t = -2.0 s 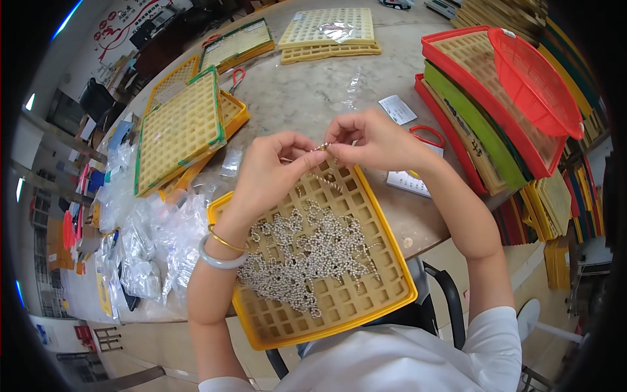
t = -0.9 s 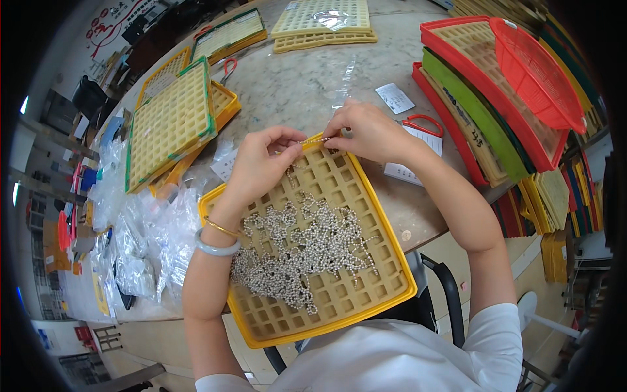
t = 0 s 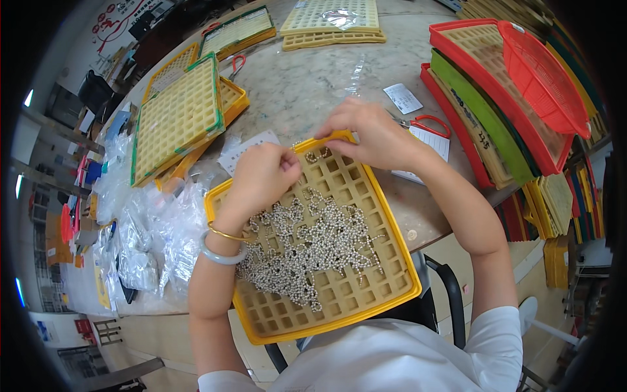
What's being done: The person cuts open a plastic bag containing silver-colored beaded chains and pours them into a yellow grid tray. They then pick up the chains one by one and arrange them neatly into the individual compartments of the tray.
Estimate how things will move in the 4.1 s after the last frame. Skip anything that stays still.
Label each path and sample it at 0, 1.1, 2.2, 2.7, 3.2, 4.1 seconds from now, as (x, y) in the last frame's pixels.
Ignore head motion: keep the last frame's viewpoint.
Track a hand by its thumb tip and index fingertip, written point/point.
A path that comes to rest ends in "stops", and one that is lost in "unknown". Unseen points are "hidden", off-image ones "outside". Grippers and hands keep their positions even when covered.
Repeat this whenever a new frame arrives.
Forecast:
silver beaded chain: hidden hidden (333, 162) (337, 177) stops
left hand: (300, 165)/(292, 164) (310, 171)/(311, 161) (319, 171)/(322, 160) (318, 185)/(323, 171) (324, 180)/(322, 172) (313, 182)/(313, 171)
right hand: (330, 144)/(319, 133) (350, 158)/(343, 149) (354, 161)/(357, 155) (360, 170)/(357, 165) (355, 174)/(348, 164) (364, 160)/(356, 158)

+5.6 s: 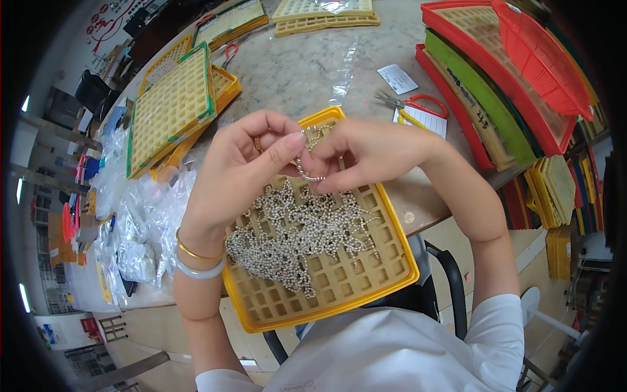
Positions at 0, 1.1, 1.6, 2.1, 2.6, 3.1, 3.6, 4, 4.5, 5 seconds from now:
beige grid tray insert: hidden hidden hidden hidden (560, 88) (558, 83) (564, 63) hidden hidden hidden
silver beaded chain: (308, 173) (336, 171) (336, 173) hidden hidden hidden hidden hidden hidden hidden
left hand: (299, 139)/(302, 136) (331, 177)/(338, 162) (330, 184)/(336, 172) (314, 179)/(322, 174) (317, 179)/(323, 171) (337, 155)/(343, 145) (330, 160)/(337, 149) (307, 173)/(312, 164) (293, 186)/(297, 176) (289, 185)/(292, 174)
right hand: (325, 195)/(323, 185) (359, 164)/(355, 155) (350, 174)/(347, 168) (488, 220)/(482, 205) (563, 109)/(556, 114) (556, 98)/(553, 99) (578, 79)/(576, 82) unknown

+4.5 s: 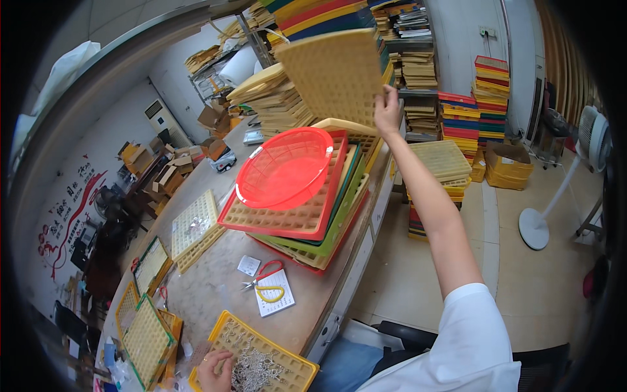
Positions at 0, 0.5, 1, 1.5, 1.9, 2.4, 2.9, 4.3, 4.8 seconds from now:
bunch of silver beaded chains: (255, 371) (255, 371) (252, 379) (252, 388) outside outside outside outside outside
beige grid tray insert: (333, 78) (330, 63) (193, 295) (249, 304) (277, 339) (265, 377) (268, 382) stops
left hand: (230, 361)/(228, 355) (228, 361)/(226, 355) outside/(235, 388) outside/(251, 391) (174, 389)/(173, 380) outside/(239, 384) outside (222, 339)/(224, 331) (227, 333)/(229, 330)
right hand: (378, 93)/(382, 86) (361, 53)/(355, 50) (235, 262)/(224, 252) (282, 258)/(267, 246) (296, 291)/(281, 283) (282, 342)/(274, 338) (261, 384)/(254, 379) (214, 325)/(210, 330) (227, 326)/(223, 321)

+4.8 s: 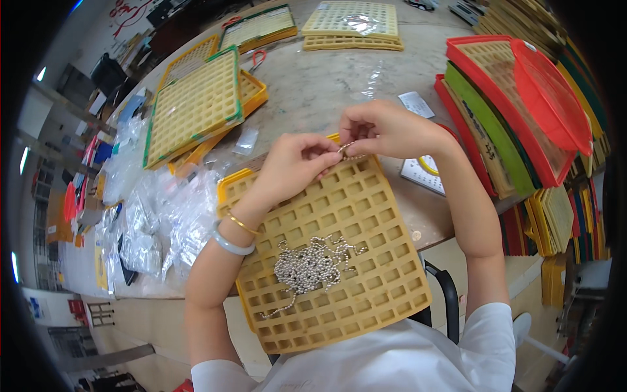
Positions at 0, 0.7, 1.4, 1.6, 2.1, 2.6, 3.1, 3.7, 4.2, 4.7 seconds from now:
beige grid tray insert: (328, 253) (328, 253) (311, 235) stops
silver beaded chain: (346, 151) (351, 136) (336, 151) (336, 149) (333, 146) (330, 148) (329, 148) (331, 148) (335, 143) (329, 145)
left hand: (335, 158)/(335, 155) (295, 183)/(282, 174) (243, 256)/(232, 232) (229, 255)/(218, 232) (228, 244)/(225, 230) unknown
right hand: (349, 152)/(348, 141) (372, 136)/(360, 122) (360, 159)/(346, 138) (361, 160)/(350, 138) (352, 150)/(343, 137) (350, 144)/(353, 139) (352, 143)/(353, 140) (354, 144)/(355, 140) (353, 142)/(355, 136) (349, 141)/(351, 138)

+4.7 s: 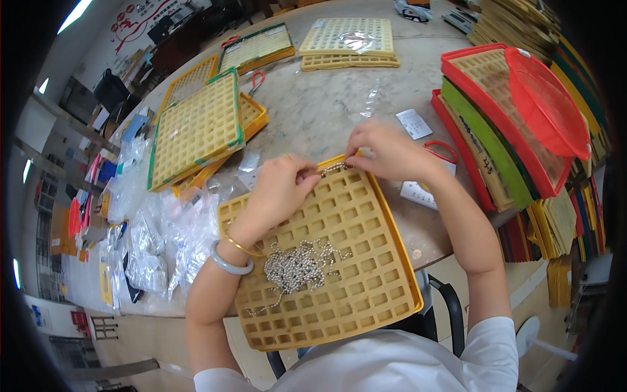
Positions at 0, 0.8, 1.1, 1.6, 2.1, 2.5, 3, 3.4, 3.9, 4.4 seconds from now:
silver beaded chain: hidden (318, 238) (325, 196) (327, 186) (343, 179) (338, 183) stops
silver beaded chain: hidden hidden hidden hidden hidden hidden (336, 254) (330, 217) (329, 197) (348, 192)
left hand: (316, 177)/(313, 171) (290, 244)/(296, 228) (339, 197)/(346, 180) (334, 191)/(334, 191) (322, 187)/(325, 175) (317, 191)/(317, 181) (323, 235)/(320, 229) (332, 210)/(347, 193) (330, 196)/(331, 192) (330, 201)/(329, 194)
right hand: (352, 162)/(355, 159) (328, 235)/(323, 226) (339, 182)/(335, 177) (339, 179)/(328, 173) (361, 170)/(357, 163) (360, 174)/(358, 167) (355, 241)/(351, 233) (341, 207)/(345, 204) (349, 193)/(351, 186) (368, 182)/(366, 177)

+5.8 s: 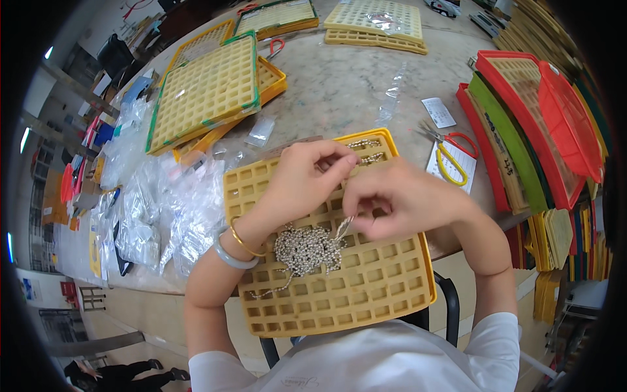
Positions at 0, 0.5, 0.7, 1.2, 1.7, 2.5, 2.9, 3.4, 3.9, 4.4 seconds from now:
silver beaded chain: (343, 228) (365, 168) (367, 176) (369, 195) (369, 195) (369, 195) (369, 195) (369, 195) (368, 196) (356, 192)
silver beaded chain: hidden hidden hidden hidden (332, 252) (362, 209) (368, 212) stops
left hand: (350, 164)/(355, 160) (361, 183)/(360, 181) (356, 183)/(353, 177) (345, 189)/(349, 174) (348, 182)/(350, 176) (344, 211)/(346, 207) (327, 225)/(330, 215) (331, 210)/(331, 201) (330, 203)/(340, 191) (334, 206)/(340, 195)
right hand: (361, 228)/(359, 219) (378, 164)/(375, 160) (389, 170)/(388, 168) (389, 180)/(387, 175) (353, 248)/(341, 233) (386, 198)/(383, 191) (402, 208)/(402, 198) (401, 209)/(398, 200) (389, 200)/(388, 190) (371, 198)/(370, 187)

